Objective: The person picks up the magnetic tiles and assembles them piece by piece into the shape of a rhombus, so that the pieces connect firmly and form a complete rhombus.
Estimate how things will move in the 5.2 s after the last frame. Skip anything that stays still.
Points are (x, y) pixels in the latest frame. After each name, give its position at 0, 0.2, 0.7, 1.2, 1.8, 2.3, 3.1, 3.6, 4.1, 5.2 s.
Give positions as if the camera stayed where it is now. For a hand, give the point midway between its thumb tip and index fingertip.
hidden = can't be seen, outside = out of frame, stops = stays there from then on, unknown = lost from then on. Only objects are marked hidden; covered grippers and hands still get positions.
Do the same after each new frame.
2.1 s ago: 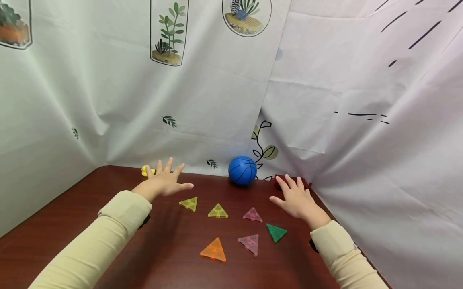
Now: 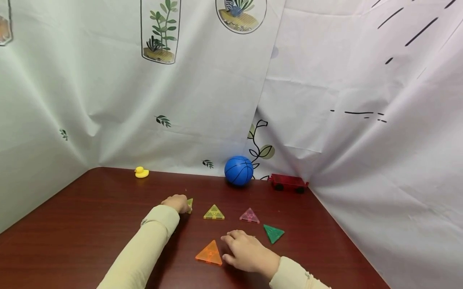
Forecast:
yellow triangular magnetic tile: (190, 204) (191, 203) (188, 207) (185, 211) (193, 225) (198, 231) (202, 237) stops
left hand: (183, 212) (184, 213) (185, 210) (180, 209) (186, 225) (191, 231) (195, 237) (197, 240) (195, 244) (195, 246)
right hand: (218, 252) (215, 259) (212, 264) (213, 262) (213, 262) (213, 263) (212, 263) (212, 262) (212, 240) (216, 224)

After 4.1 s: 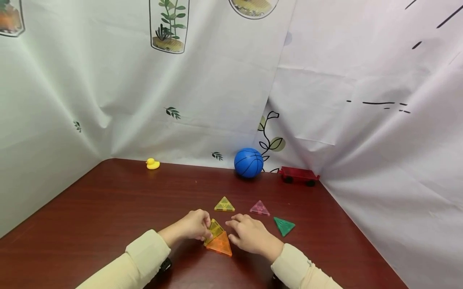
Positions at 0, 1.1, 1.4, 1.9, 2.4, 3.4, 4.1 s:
yellow triangular magnetic tile: (224, 206) (224, 207) (228, 211) (231, 220) (231, 222) (233, 222) (236, 222)
right hand: (223, 233) (227, 217) (230, 223) (233, 233) (229, 226) (228, 224) (232, 223)

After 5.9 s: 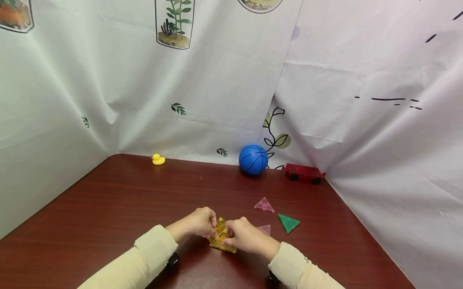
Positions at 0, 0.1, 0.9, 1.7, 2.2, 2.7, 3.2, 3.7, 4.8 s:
yellow triangular magnetic tile: (225, 242) (226, 240) (229, 239) (250, 258) stops
pink triangular magnetic tile: (265, 230) (265, 230) (265, 230) hidden hidden (263, 236) (264, 237) (264, 237) (266, 245)
left hand: (210, 236) (207, 236) (209, 239) (210, 239) (208, 239) (209, 237) (212, 234) (218, 231) (245, 243)
right hand: (221, 244) (221, 243) (224, 245) (236, 241) (243, 239) (254, 235) (259, 235) (260, 237) (263, 247)

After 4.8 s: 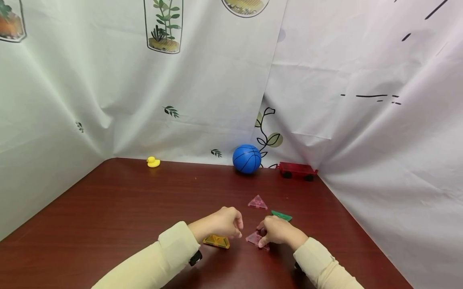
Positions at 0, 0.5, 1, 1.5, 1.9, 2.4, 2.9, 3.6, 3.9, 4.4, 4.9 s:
green triangular magnetic tile: (282, 217) (282, 217) (282, 217) (282, 217) (282, 217) (278, 219) (278, 219) (277, 218) (276, 219) (272, 219) (268, 223)
left hand: (237, 238) (243, 242) (243, 245) stops
right hand: (255, 242) (254, 243) (254, 244) (256, 236) (265, 221) (272, 220) (279, 222) (279, 226) (276, 224) (272, 217) (268, 223)

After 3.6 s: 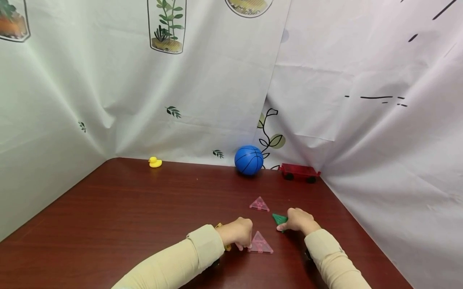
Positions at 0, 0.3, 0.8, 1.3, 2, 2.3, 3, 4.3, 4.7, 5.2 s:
green triangular magnetic tile: (280, 221) (278, 222) (274, 222) (271, 226) (267, 238) (266, 243) (263, 246) stops
right hand: (281, 228) (279, 226) (274, 219) (271, 226) (265, 238) (263, 243) (260, 246) (260, 251) (260, 251) (261, 247)

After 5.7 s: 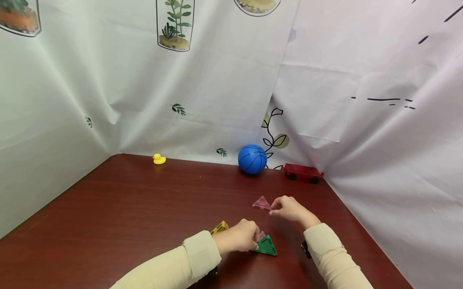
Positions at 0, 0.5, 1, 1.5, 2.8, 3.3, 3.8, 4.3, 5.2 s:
pink triangular magnetic tile: (262, 204) (262, 204) (271, 214) (280, 227) (282, 230) (281, 235) (277, 237) (272, 235) (272, 237)
right hand: (268, 215) (272, 214) (281, 225) (292, 241) (281, 231) (282, 230) (279, 234) (271, 236) (271, 245)

